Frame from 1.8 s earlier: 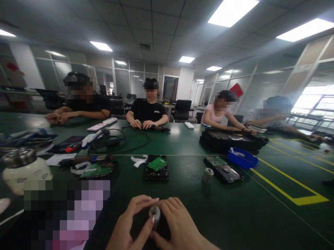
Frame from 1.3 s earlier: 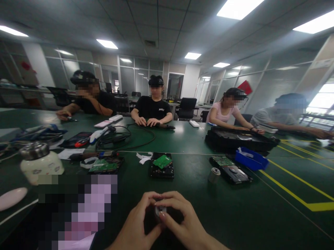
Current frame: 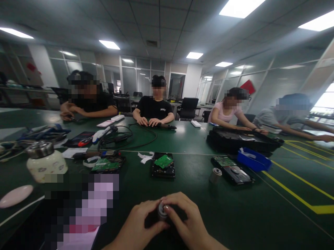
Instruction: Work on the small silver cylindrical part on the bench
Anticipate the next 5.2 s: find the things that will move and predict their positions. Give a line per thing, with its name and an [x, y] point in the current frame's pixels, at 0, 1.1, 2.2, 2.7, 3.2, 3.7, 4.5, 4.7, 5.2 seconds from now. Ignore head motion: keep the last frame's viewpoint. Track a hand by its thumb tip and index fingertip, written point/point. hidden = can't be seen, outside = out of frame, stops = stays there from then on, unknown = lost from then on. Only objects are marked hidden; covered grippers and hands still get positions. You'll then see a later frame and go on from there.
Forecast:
left hand: [167, 223]/[170, 212] [162, 220]/[167, 213] [165, 224]/[168, 202] [163, 219]/[166, 201] [166, 218]/[170, 204] [163, 220]/[169, 209] [163, 219]/[166, 208] [163, 222]/[168, 206] [165, 224]/[171, 209]
right hand: [168, 208]/[163, 207] [166, 214]/[158, 203] [175, 194]/[172, 192] [173, 195]/[170, 192] [166, 205]/[158, 200] [167, 210]/[160, 199] [172, 212]/[162, 196] [171, 216]/[161, 199] [170, 218]/[163, 199]

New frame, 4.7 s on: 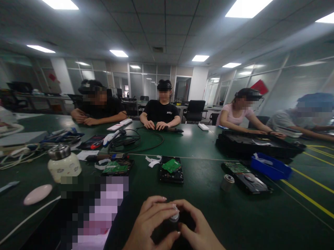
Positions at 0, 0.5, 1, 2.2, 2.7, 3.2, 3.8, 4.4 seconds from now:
left hand: [173, 231]/[178, 214] [176, 233]/[181, 218] [172, 231]/[180, 217] [170, 217]/[180, 211] [171, 219]/[183, 210] [174, 213]/[183, 208] [171, 216]/[181, 215] [171, 216]/[179, 210]
right hand: [181, 225]/[170, 206] [180, 227]/[172, 206] [178, 233]/[169, 207] [174, 230]/[166, 210] [175, 229]/[170, 218] [174, 227]/[169, 211] stops

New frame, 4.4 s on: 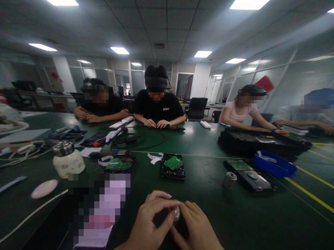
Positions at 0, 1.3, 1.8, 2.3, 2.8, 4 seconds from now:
left hand: [173, 211]/[181, 206] [172, 210]/[177, 203] [172, 211]/[178, 202] [173, 212]/[179, 207] [174, 212]/[180, 208] [169, 209]/[173, 209]

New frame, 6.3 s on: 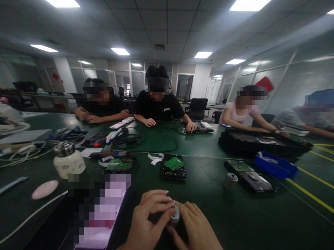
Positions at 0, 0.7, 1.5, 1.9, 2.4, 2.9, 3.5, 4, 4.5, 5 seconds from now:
left hand: [172, 209]/[175, 206] [172, 211]/[179, 208] [156, 202]/[160, 194] [166, 200]/[166, 200] [169, 206]/[168, 204] [172, 213]/[178, 208] [175, 214]/[179, 208] [171, 206]/[170, 202] [159, 196]/[160, 195] [170, 211]/[172, 206]

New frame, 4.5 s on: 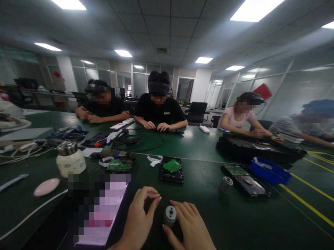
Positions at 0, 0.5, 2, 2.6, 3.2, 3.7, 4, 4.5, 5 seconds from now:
left hand: [158, 197]/[158, 196] [168, 211]/[170, 206] [154, 203]/[158, 197] [172, 209]/[175, 207] [167, 219]/[171, 206] [167, 219]/[172, 208] [170, 214]/[177, 206] [168, 204]/[173, 203] [160, 197]/[161, 194]

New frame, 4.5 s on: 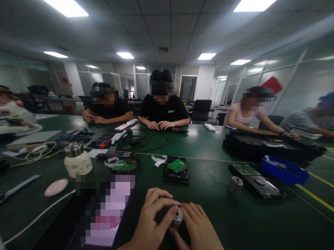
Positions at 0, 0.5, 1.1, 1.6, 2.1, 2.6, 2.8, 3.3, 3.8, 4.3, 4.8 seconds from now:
left hand: [174, 205]/[178, 205] [165, 198]/[166, 194] [173, 213]/[180, 198] [167, 214]/[177, 207] [174, 214]/[181, 207] [160, 197]/[163, 191] [159, 200]/[163, 192] [160, 200]/[164, 194] [157, 201]/[161, 196] [159, 201]/[163, 198] [162, 198]/[164, 197]

